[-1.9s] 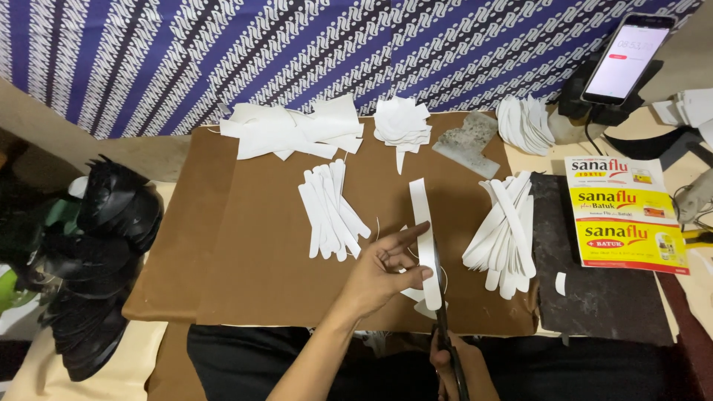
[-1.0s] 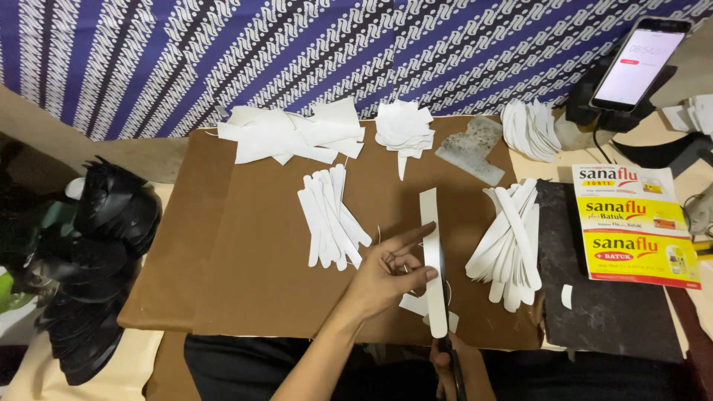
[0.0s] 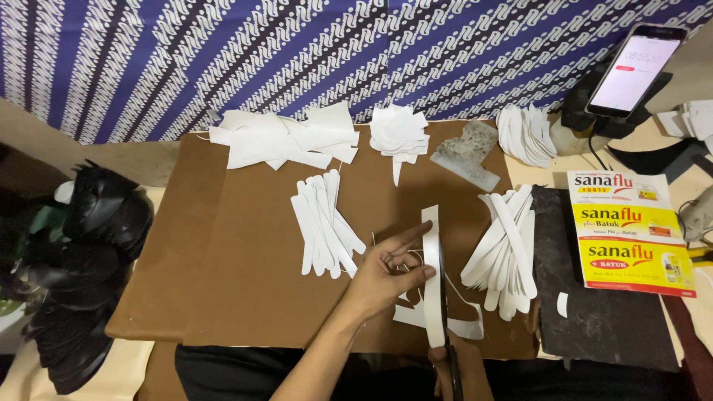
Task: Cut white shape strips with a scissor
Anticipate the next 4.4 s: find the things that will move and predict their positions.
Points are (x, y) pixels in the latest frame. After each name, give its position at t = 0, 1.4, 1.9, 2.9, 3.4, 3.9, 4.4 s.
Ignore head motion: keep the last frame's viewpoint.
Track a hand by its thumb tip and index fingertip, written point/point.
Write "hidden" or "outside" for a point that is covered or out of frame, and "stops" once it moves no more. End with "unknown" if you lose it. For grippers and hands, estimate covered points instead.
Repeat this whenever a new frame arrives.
black scissors: (447, 334) (448, 295) (449, 295) (446, 297) (443, 310) (490, 312) (495, 322)
white strip: (432, 276) (431, 292) (437, 290) (422, 272) (405, 268) (360, 272) (328, 209)
left hand: (434, 271)/(430, 223) (431, 259)/(423, 244) (441, 264)/(434, 276) (442, 270)/(436, 284) (428, 279)/(424, 284) (377, 244)/(387, 238) (347, 225)/(344, 193)
right hand: (428, 332)/(432, 357) (435, 330)/(429, 335) (456, 349)/(422, 329) (462, 353)/(427, 330) (461, 358)/(442, 360) (476, 343)/(490, 325) (483, 357)/(484, 360)

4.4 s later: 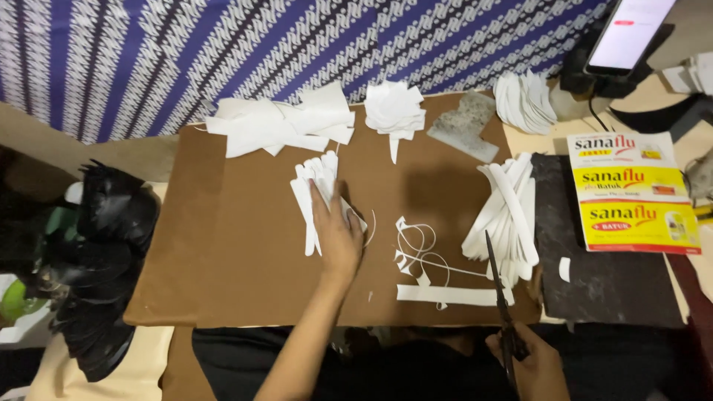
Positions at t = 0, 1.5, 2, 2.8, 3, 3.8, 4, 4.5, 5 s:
black scissors: (501, 303) (465, 306) (435, 327) (437, 329) (442, 334) (466, 289) (481, 292) (483, 282) (439, 332)
white strip: (453, 295) (398, 248) (392, 252) (400, 257) (400, 261) (407, 291) (388, 287) (431, 283) (399, 246)
left hand: (346, 213)/(341, 181) (413, 265)/(413, 245) (405, 265)/(400, 239) (415, 274)/(412, 248) (405, 271)/(410, 251) (386, 266)/(386, 250) (375, 247)/(379, 237) (427, 306)/(437, 291) (408, 270)/(403, 232)
right hand: (490, 338)/(491, 341) (458, 322)/(454, 349) (430, 372)/(437, 377) (437, 376)/(443, 374) (444, 383)/(437, 362) (436, 329)/(450, 293) (433, 341)/(465, 316) (435, 307)/(457, 304) (441, 385)/(423, 376)

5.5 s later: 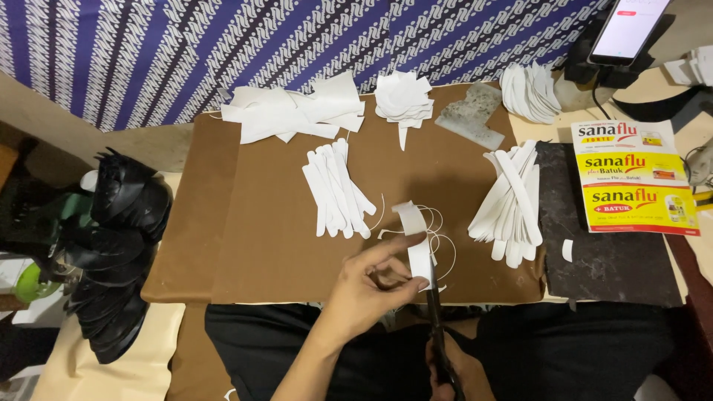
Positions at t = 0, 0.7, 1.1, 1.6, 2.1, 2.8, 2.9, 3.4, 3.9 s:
black scissors: (436, 314) (439, 313) (440, 313) (440, 316) (438, 318) (444, 321) (445, 322) (446, 329) (449, 331)
white strip: (416, 241) (418, 239) (419, 242) (418, 240) (417, 245) (423, 257) (424, 258) (428, 262) (429, 264)
left hand: (426, 284)/(427, 240) (428, 282)/(427, 237) (428, 286)/(429, 240) (429, 285)/(428, 240) (426, 275)/(424, 229) (433, 293)/(432, 243) (434, 293)/(433, 243) (438, 295)/(437, 240) (439, 297)/(437, 242)
right hand: (425, 359)/(423, 359) (439, 328)/(432, 363) (441, 334)/(435, 373) (431, 355)/(434, 380) (434, 351)/(436, 385) (440, 339)/(442, 378) (443, 340)/(442, 375) (439, 374)/(437, 378) (443, 337)/(439, 373)

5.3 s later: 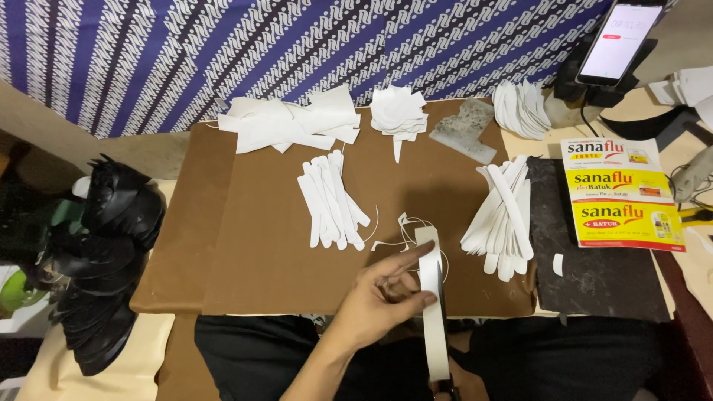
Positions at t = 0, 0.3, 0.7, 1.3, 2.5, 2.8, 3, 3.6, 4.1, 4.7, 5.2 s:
black scissors: (447, 345) (448, 348) (445, 351) (447, 349) (449, 328) (448, 327) (448, 329) (444, 333) (441, 337) (455, 328) (448, 320)
white strip: (431, 301) (432, 305) (429, 310) (433, 322) (418, 354) (410, 348) (417, 323) (410, 290) (403, 285) (442, 260) (431, 248)
left hand: (433, 298)/(434, 244) (434, 303)/(434, 250) (431, 293)/(427, 236) (435, 310)/(434, 251) (445, 300)/(435, 316) (439, 295)/(430, 307) (437, 291)/(430, 305) (428, 289)/(423, 302) (423, 292)/(415, 303) (417, 262)/(416, 251) (436, 274)/(426, 264)
right hand: (436, 385)/(425, 370) (442, 388)/(428, 354) (440, 379)/(433, 361) (440, 384)/(436, 341) (436, 348)/(428, 368) (433, 364)/(431, 379) (451, 380)/(436, 388) (436, 375)/(440, 399) (441, 390)/outside (470, 379)/(436, 397) (447, 372)/(430, 383)

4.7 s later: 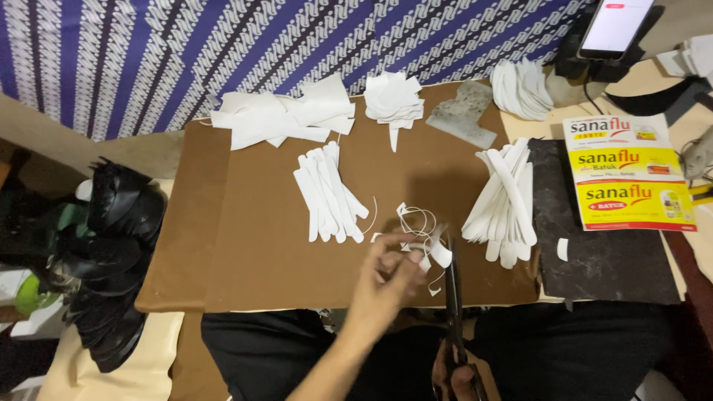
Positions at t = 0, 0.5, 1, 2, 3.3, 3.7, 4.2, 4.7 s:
black scissors: (453, 315) (445, 307) (438, 306) (441, 309) (443, 315) (445, 312) (439, 318) (444, 322)
white strip: (436, 247) (425, 236) (401, 233) (416, 241) (415, 250) (416, 250) (409, 243) (415, 247)
left hand: (411, 251)/(410, 239) (431, 262)/(421, 253) (426, 259)/(420, 246) (428, 272)/(427, 237) (426, 287)/(425, 229) (426, 286)/(426, 230) (420, 279)/(418, 223) (427, 287)/(426, 227)
right hand: (468, 366)/(437, 384) (444, 361)/(430, 371) (436, 362)/(428, 352) (448, 364)/(433, 366) (432, 348)/(430, 362) (446, 337)/(444, 360) (437, 340)/(436, 374) (437, 358)/(435, 373)

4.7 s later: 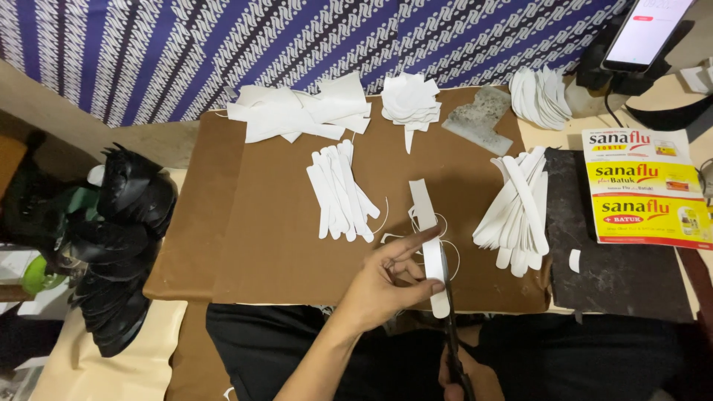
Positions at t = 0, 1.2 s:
right hand: (443, 361)/(440, 376) (447, 337)/(434, 368)

